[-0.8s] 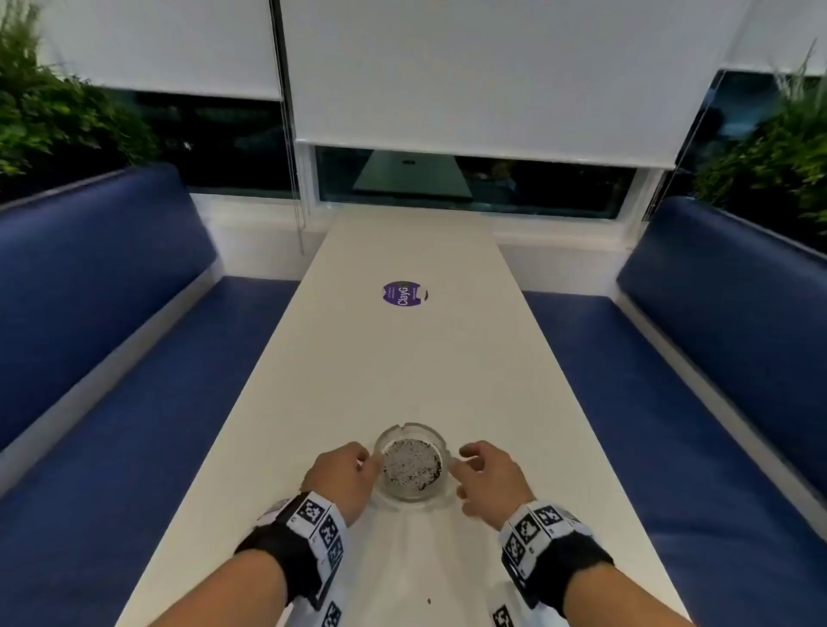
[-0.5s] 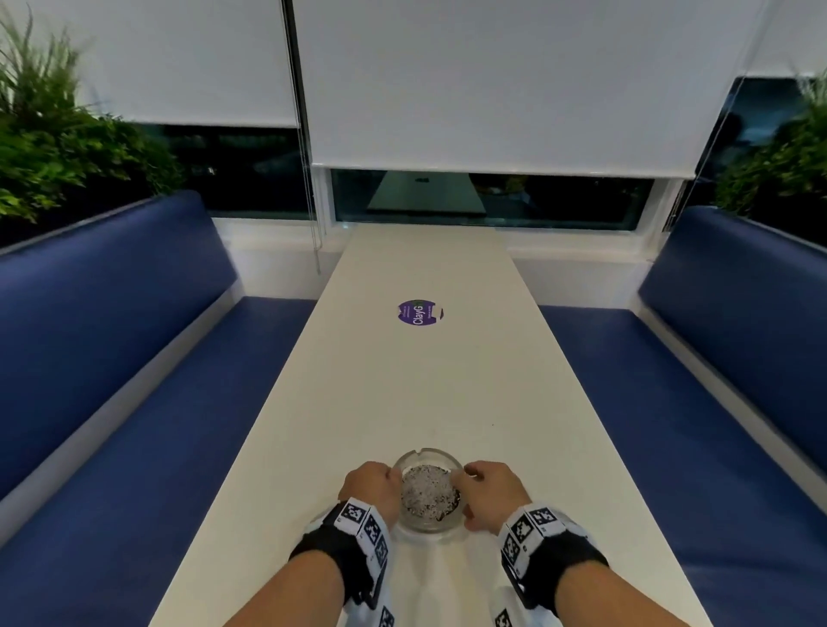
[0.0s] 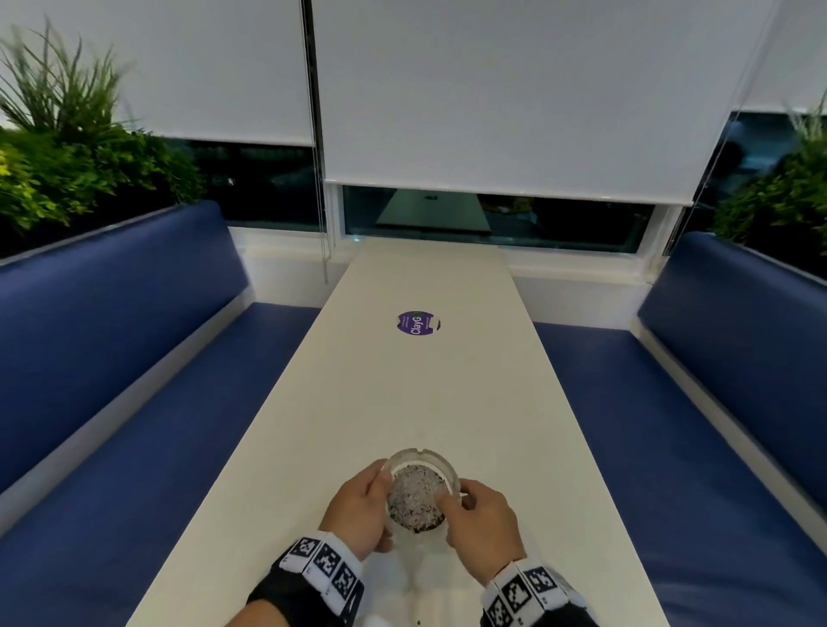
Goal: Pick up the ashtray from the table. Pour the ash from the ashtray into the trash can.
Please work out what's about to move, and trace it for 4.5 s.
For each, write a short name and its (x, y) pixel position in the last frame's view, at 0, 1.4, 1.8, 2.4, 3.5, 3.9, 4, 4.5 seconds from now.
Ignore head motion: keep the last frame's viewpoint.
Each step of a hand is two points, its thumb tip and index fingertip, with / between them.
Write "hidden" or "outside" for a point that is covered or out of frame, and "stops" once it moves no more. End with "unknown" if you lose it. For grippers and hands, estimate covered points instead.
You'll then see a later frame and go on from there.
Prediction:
round glass ashtray: (419, 491) outside outside outside outside outside outside hidden
left hand: (387, 464)/(403, 461) outside outside outside outside outside outside unknown
right hand: (437, 490)/(432, 500) outside outside outside outside outside outside unknown

